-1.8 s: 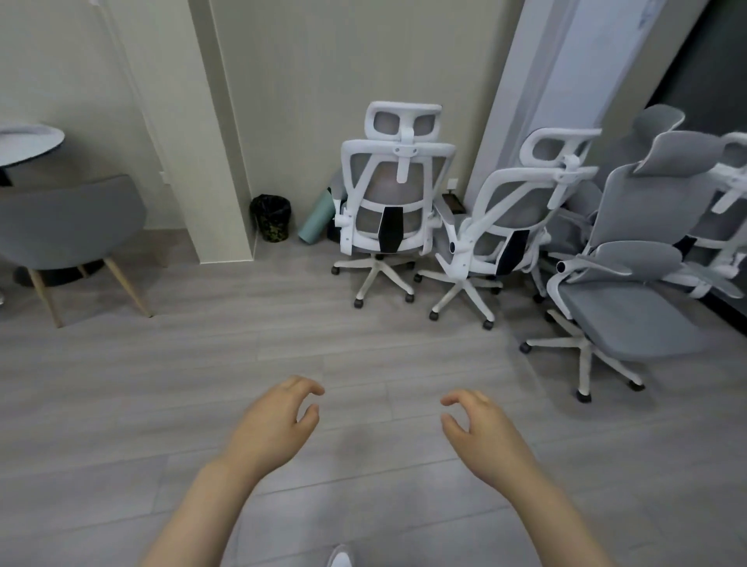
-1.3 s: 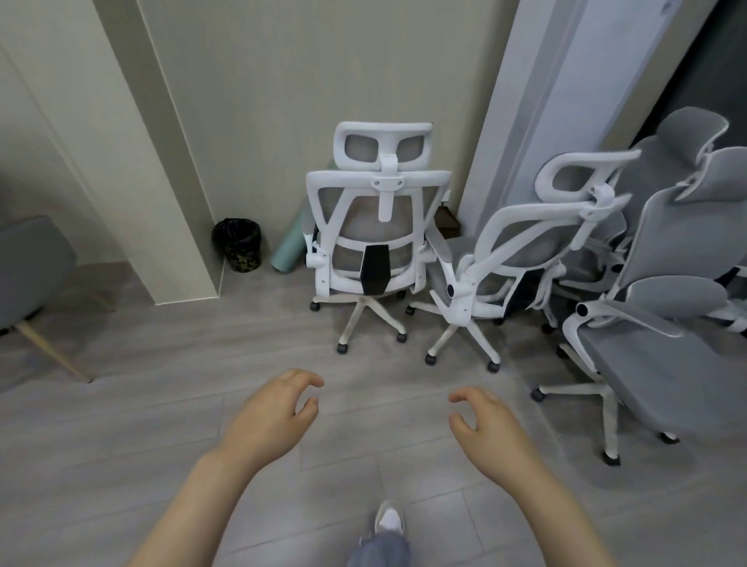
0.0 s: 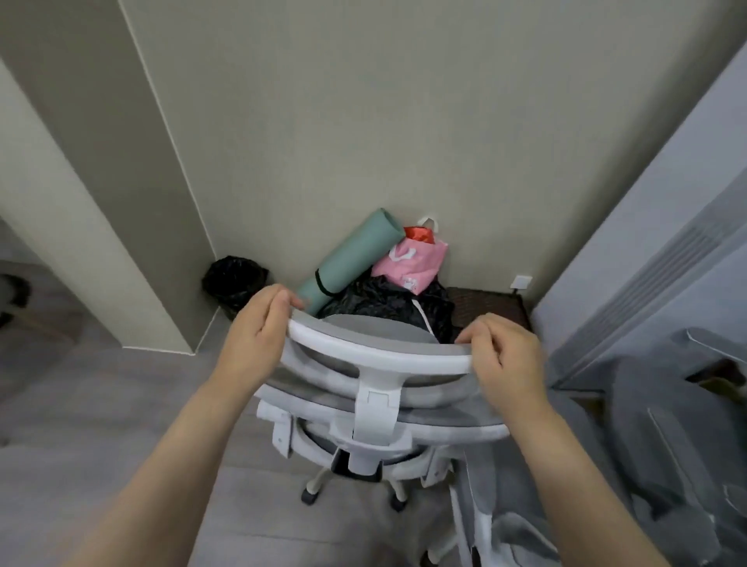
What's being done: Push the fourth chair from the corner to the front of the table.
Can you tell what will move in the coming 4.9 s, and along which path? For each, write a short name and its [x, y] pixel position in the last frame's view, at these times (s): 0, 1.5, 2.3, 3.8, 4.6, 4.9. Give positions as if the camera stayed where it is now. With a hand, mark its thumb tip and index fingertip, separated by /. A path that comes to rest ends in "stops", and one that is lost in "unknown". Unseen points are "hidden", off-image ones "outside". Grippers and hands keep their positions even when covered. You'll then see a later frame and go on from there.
white-framed grey mesh office chair: [373, 403] outside hidden hidden hidden hidden

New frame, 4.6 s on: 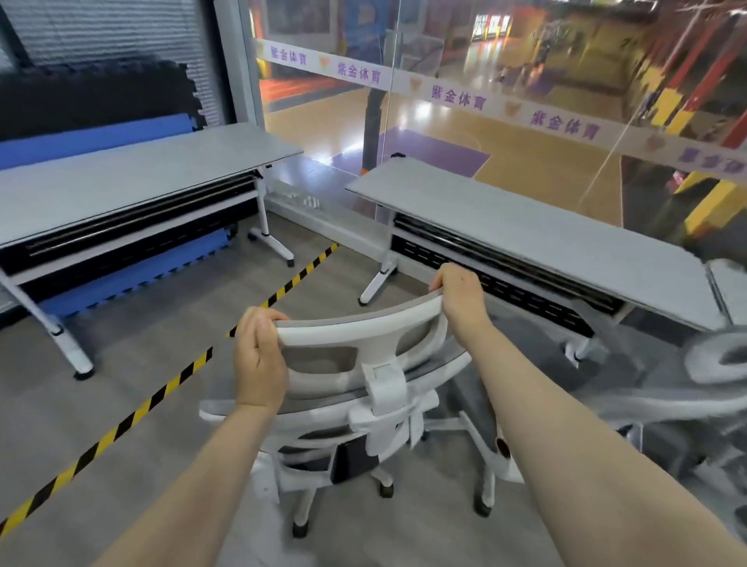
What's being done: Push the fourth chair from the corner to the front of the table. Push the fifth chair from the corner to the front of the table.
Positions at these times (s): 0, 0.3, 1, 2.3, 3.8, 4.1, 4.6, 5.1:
white-framed grey mesh office chair: [344, 415] [350, 341] [354, 277] hidden hidden hidden hidden hidden
left hand: [266, 317]/[289, 329] [291, 226]/[308, 238] [309, 163]/[323, 171] outside unknown
right hand: [444, 282]/[434, 292] [425, 211]/[415, 217] [411, 162]/[401, 168] outside unknown

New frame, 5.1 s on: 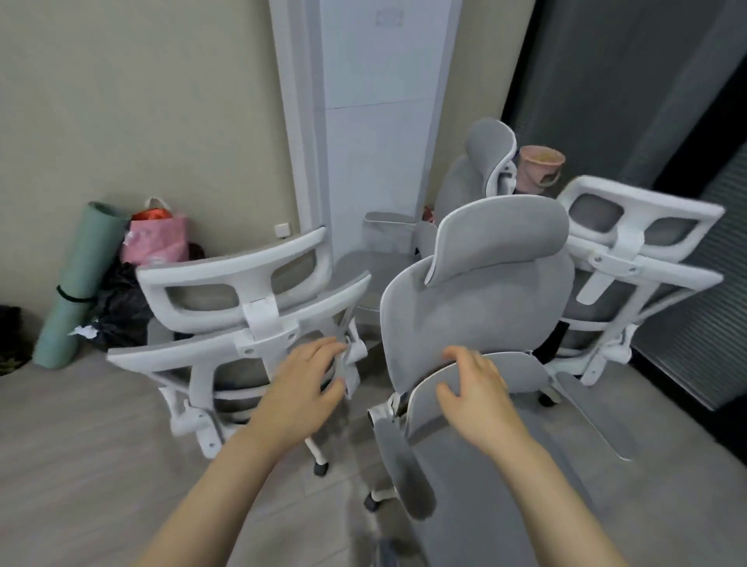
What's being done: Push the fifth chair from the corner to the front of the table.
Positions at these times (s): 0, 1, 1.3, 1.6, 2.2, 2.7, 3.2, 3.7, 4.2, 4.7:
white-framed grey mesh office chair: [479, 362] [481, 353] [483, 366] [498, 442] outside outside hidden hidden hidden hidden
left hand: [343, 375]/[346, 346] [522, 212]/[540, 196] [525, 235]/[562, 223] [572, 294]/[561, 320] outside unknown
right hand: [445, 383]/[445, 353] [443, 261]/[482, 231] [458, 292]/[492, 258] [510, 401]/[530, 369] unknown

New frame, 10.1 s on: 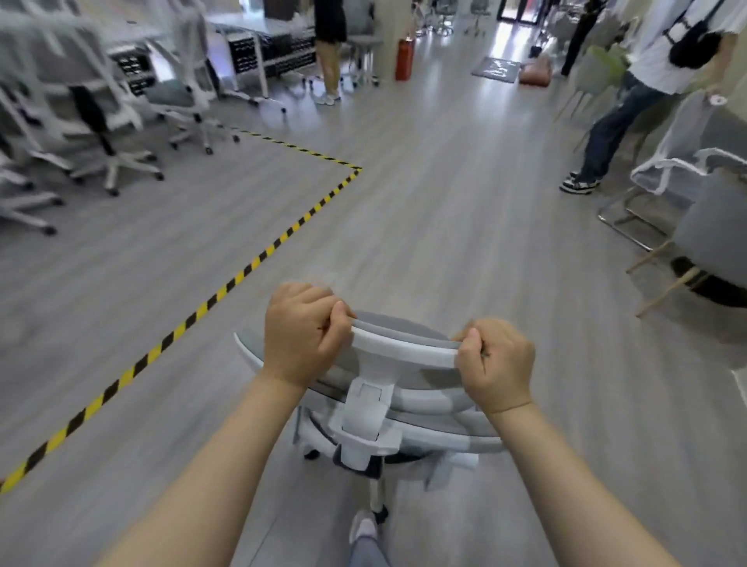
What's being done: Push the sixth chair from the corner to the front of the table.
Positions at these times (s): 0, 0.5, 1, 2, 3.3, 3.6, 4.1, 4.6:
white-framed grey mesh office chair: [373, 415] [192, 313] [75, 241] [29, 116] outside outside hidden hidden
left hand: [331, 297]/[343, 323] [84, 194]/[92, 219] outside outside outside outside outside [43, 204]/[29, 214]
right hand: [476, 329]/[472, 351] [194, 178]/[206, 194] [51, 112]/[63, 130] [1, 39]/[4, 50] outside outside outside outside

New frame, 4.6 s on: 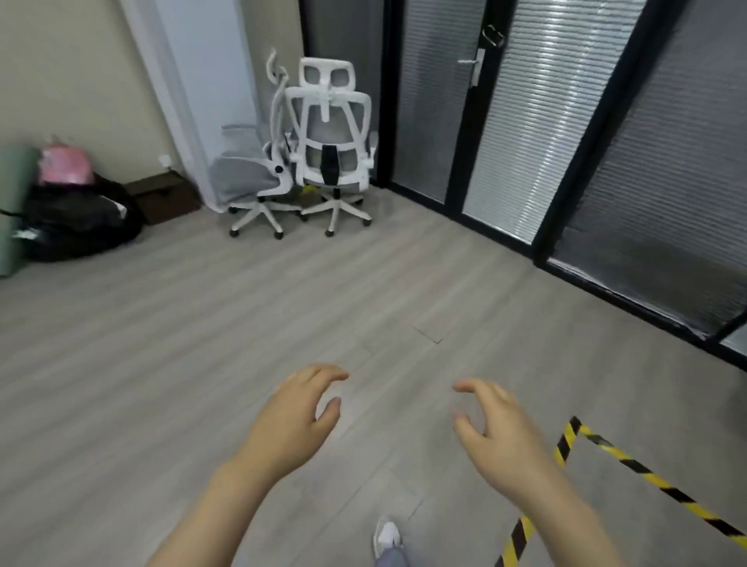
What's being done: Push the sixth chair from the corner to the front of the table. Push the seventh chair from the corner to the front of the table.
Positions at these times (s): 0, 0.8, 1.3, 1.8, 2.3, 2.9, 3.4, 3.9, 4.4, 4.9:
white-framed grey mesh office chair: [330, 140] [330, 140] [330, 140] [330, 140] [330, 140] [330, 141] [327, 146] [336, 160] [357, 198] [369, 266]
left hand: [338, 396]/[348, 375] [280, 189]/[283, 184] [278, 136]/[281, 132] [284, 109]/[286, 108] [277, 82]/[280, 79] [300, 56]/[303, 58] [306, 58]/[310, 67] [315, 66]/[319, 73] [347, 82]/[350, 95] [388, 127]/[385, 140]
right hand: [458, 406]/[452, 381] [331, 178]/[328, 173] [322, 132]/[321, 129] [315, 104]/[313, 103] [305, 77]/[304, 76] [333, 55]/[333, 63] [338, 57]/[335, 66] [339, 69]/[337, 78] [346, 93]/[340, 102] [337, 138]/[335, 150]

